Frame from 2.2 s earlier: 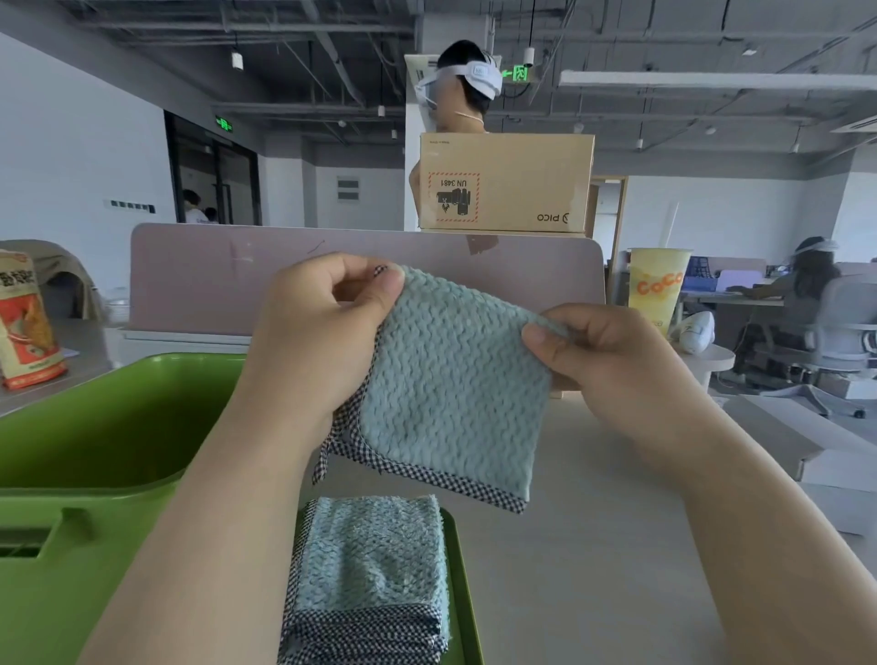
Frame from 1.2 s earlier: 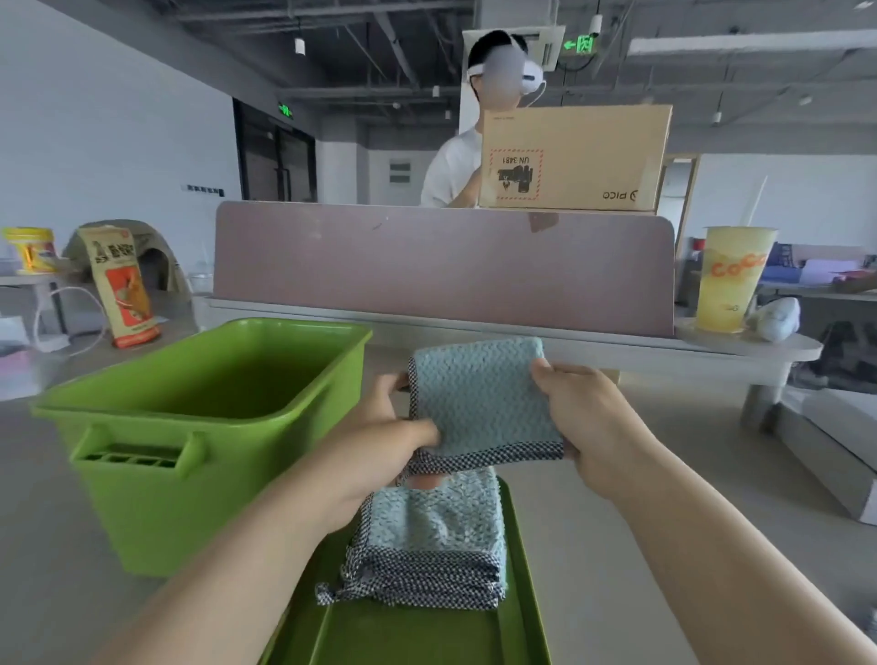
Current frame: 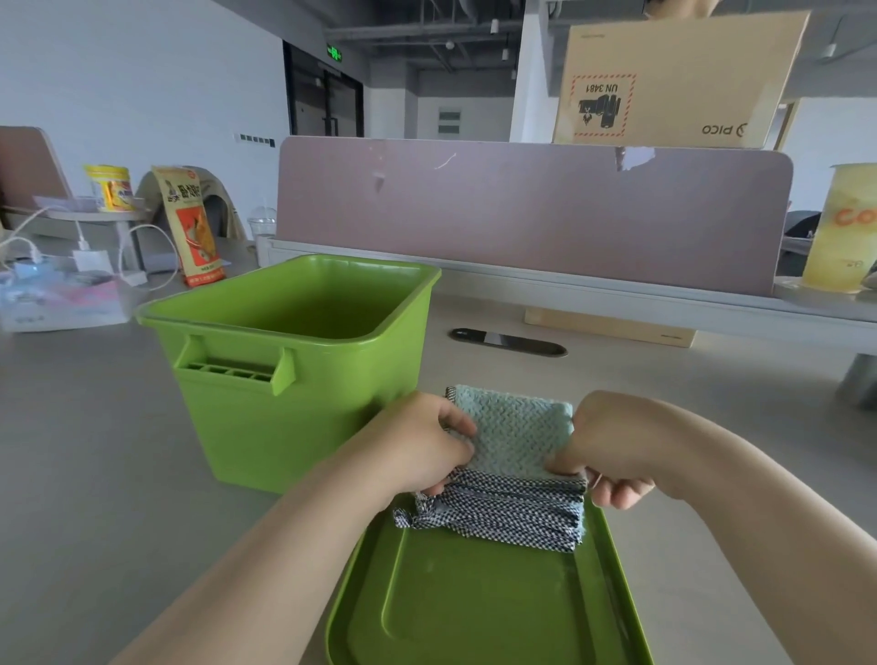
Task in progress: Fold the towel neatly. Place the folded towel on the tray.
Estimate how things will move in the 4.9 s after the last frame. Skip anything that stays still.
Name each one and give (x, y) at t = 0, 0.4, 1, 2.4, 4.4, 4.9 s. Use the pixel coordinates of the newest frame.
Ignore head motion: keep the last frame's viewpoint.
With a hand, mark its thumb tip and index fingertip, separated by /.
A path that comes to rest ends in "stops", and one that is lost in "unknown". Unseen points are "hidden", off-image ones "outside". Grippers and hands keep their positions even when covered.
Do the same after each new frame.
light teal towel with checkered trim: (513, 435) (510, 427) (495, 449) stops
left hand: (475, 435)/(483, 424) (490, 423)/(506, 385) (486, 439)/(478, 400) outside unknown
right hand: (557, 479)/(572, 469) (506, 409)/(512, 377) (494, 450)/(498, 419) outside (672, 235)/(636, 299) (651, 291)/(707, 319)

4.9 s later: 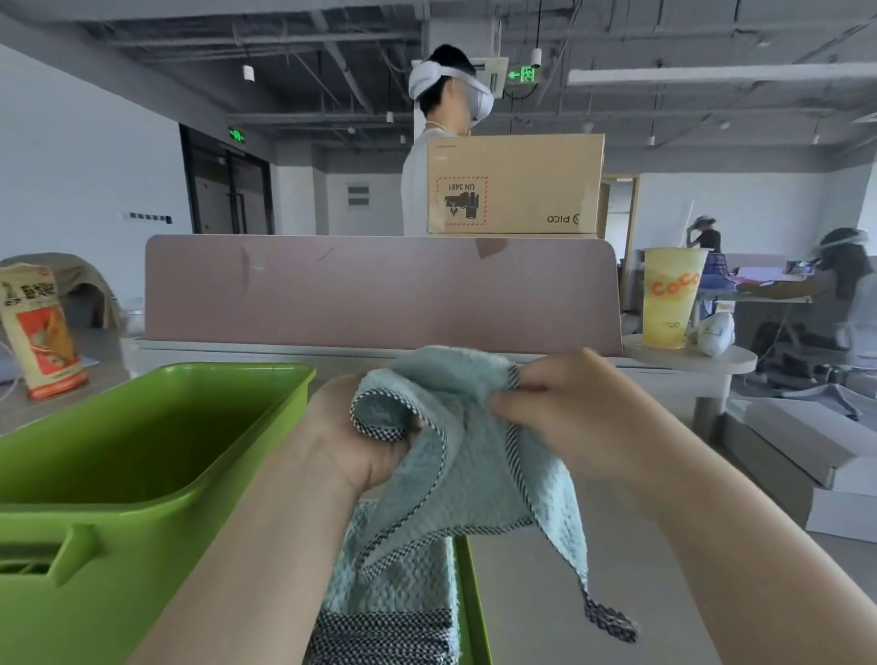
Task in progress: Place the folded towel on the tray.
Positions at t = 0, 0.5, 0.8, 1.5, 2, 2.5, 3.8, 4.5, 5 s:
light teal towel with checkered trim: (469, 452) (535, 403) (524, 433) (470, 441) (465, 445) (457, 412) (475, 469) (448, 435) (501, 522)
left hand: (393, 367)/(440, 361) (380, 324)/(463, 374) (412, 351)/(422, 320) (336, 325)/(347, 313) (364, 352)/(360, 308) (338, 312)/(339, 305) (486, 314)/(491, 302) (410, 265)/(416, 255) (433, 330)/(438, 340)
right hand: (485, 395)/(528, 422) (628, 326)/(612, 335) (606, 352)/(585, 363) (596, 373)/(582, 371) (605, 434)/(596, 417) (611, 417)/(618, 407) (479, 398)/(546, 431) (552, 526)/(557, 518) (486, 427)/(440, 433)

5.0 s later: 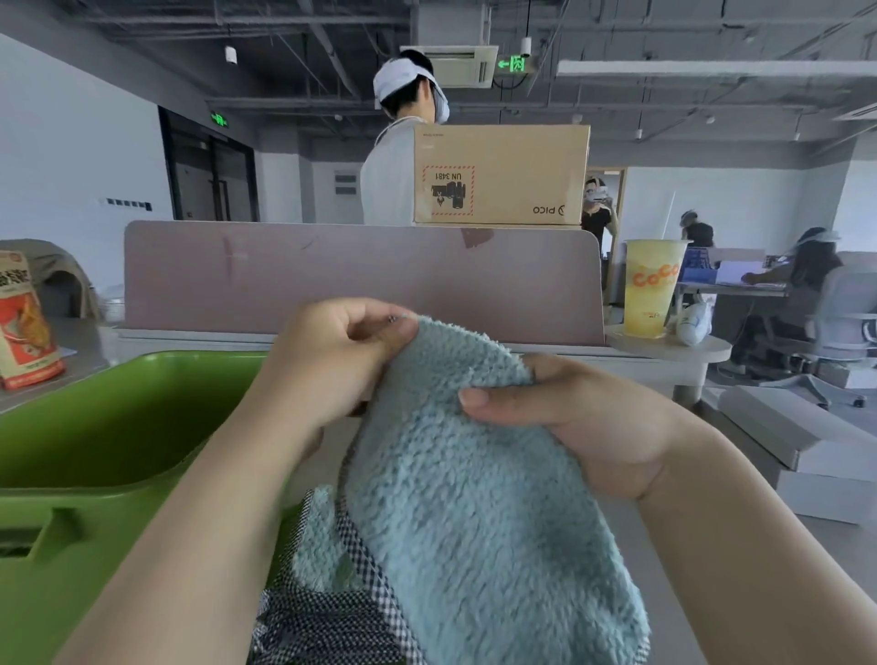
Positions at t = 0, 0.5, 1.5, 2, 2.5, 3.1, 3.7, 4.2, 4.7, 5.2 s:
light teal towel with checkered trim: (480, 500) (468, 448) (468, 403) (473, 400) (460, 430) (452, 474) (474, 428) (414, 405) (432, 435) (387, 440)
left hand: (416, 317)/(421, 326) (398, 281)/(434, 370) (442, 331)/(435, 289) (426, 321)/(434, 308) (447, 315)/(447, 317) (478, 354)/(474, 340) (476, 351)/(470, 368) (422, 301)/(384, 328) (395, 295)/(401, 346) (308, 425)/(356, 426)
right hand: (465, 410)/(421, 416) (498, 338)/(476, 347) (522, 349)/(504, 314) (534, 342)/(521, 320) (525, 373)/(524, 378) (465, 380)/(512, 416) (467, 350)/(461, 355) (469, 400)/(457, 411) (445, 369)/(426, 378) (419, 396)/(406, 405)

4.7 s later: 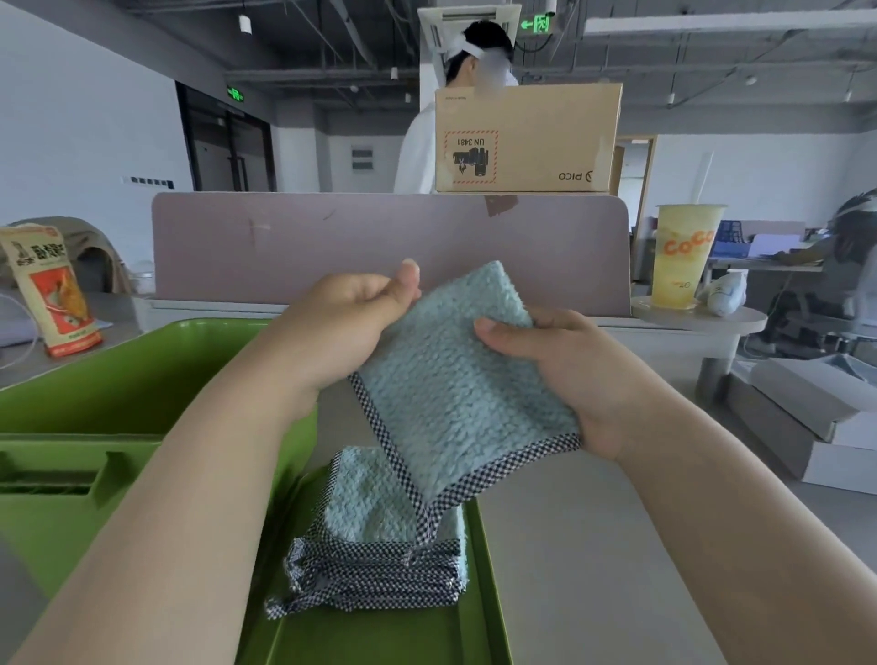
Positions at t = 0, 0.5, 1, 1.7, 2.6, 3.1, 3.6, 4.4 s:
light teal towel with checkered trim: (462, 391) (417, 398) (396, 458) (391, 475) (382, 491) (382, 498) (382, 498) (384, 482)
left hand: (424, 254)/(428, 308) (340, 381)/(384, 387) (338, 438)/(329, 417) (346, 456)/(349, 426) (367, 477)/(378, 433) (366, 482)/(366, 442) (366, 483)/(344, 436) (379, 489)/(336, 434)
right hand: (473, 329)/(454, 339) (445, 359)/(432, 369) (426, 437)/(421, 441) (415, 470)/(445, 425) (393, 474)/(392, 441) (398, 500)/(398, 461) (406, 483)/(418, 442) (417, 483)/(429, 443)

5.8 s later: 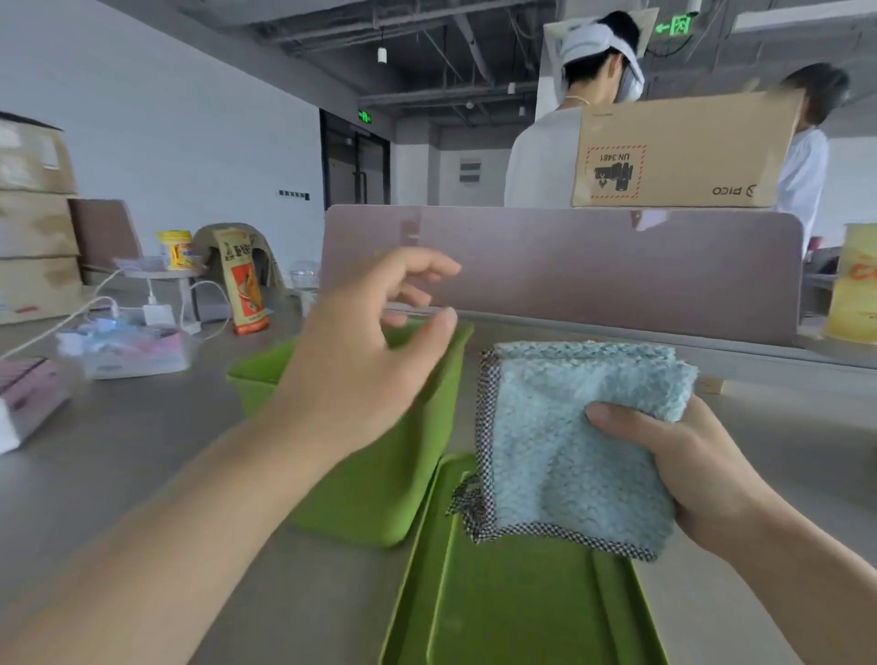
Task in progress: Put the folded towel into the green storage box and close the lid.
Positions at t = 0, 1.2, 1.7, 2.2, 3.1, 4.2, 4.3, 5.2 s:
light teal towel with checkered trim: (575, 450) (307, 327) (364, 398) (349, 435) hidden hidden hidden hidden
stack of folded teal towels: (573, 452) (303, 357) (362, 422) (352, 448) (300, 415) hidden hidden hidden
green plastic storage box: (377, 446) (410, 413) (381, 400) (372, 400) (334, 408) (383, 417) stops
green plastic lid: (521, 590) (521, 590) (521, 590) (521, 590) (521, 590) (521, 590) (521, 590) (617, 585)
left hand: (459, 307)/(470, 263) (246, 422)/(287, 391) (251, 449)/(252, 437) (228, 441)/(240, 425) (236, 412)/(246, 403) (445, 401)/(474, 387) (498, 494)/(520, 497) (532, 492)/(539, 453)
right hand: (584, 418)/(574, 381) (328, 323)/(323, 317) (357, 394)/(369, 406) (362, 428)/(423, 373) (299, 447)/(319, 418) (599, 469)/(571, 449) (637, 510)/(611, 488) (730, 539)/(694, 529)

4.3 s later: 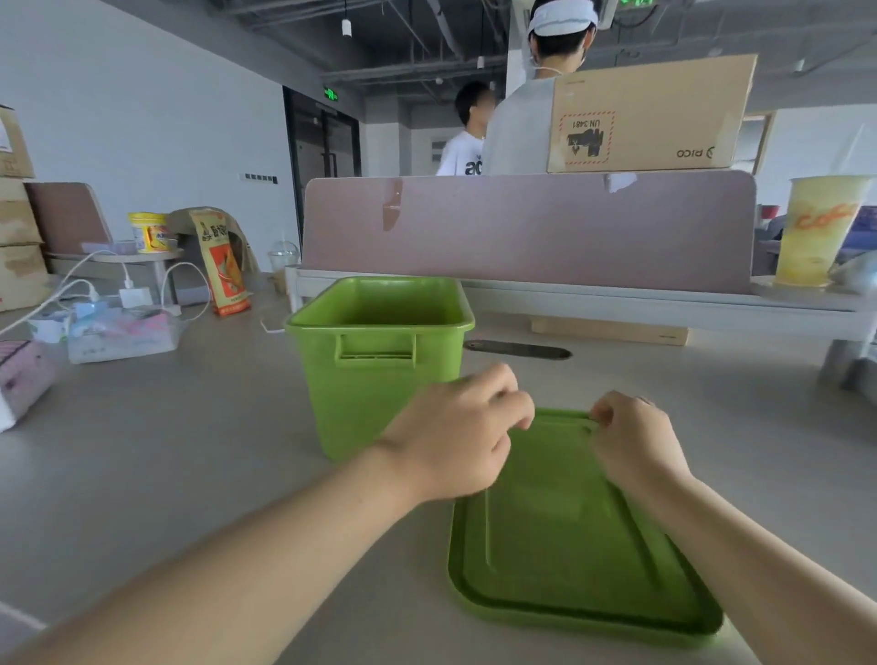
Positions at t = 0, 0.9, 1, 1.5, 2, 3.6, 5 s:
green plastic storage box: (384, 363) (384, 363) (384, 363) (384, 363) (384, 363) (386, 376) (453, 415)
green plastic lid: (569, 521) (594, 496) (603, 492) (700, 162) (433, 207) (391, 299) (444, 325)
left hand: (494, 419)/(513, 422) (522, 427)/(526, 393) (520, 418)/(532, 388) (554, 201)/(559, 158) (272, 179)/(301, 185) (303, 296)/(317, 303) (420, 301)/(409, 291)
right hand: (613, 435)/(591, 419) (692, 452)/(662, 449) (688, 446)/(673, 459) (846, 132)/(798, 147) (538, 246)/(533, 258) (399, 299)/(431, 334) (461, 317)/(474, 324)

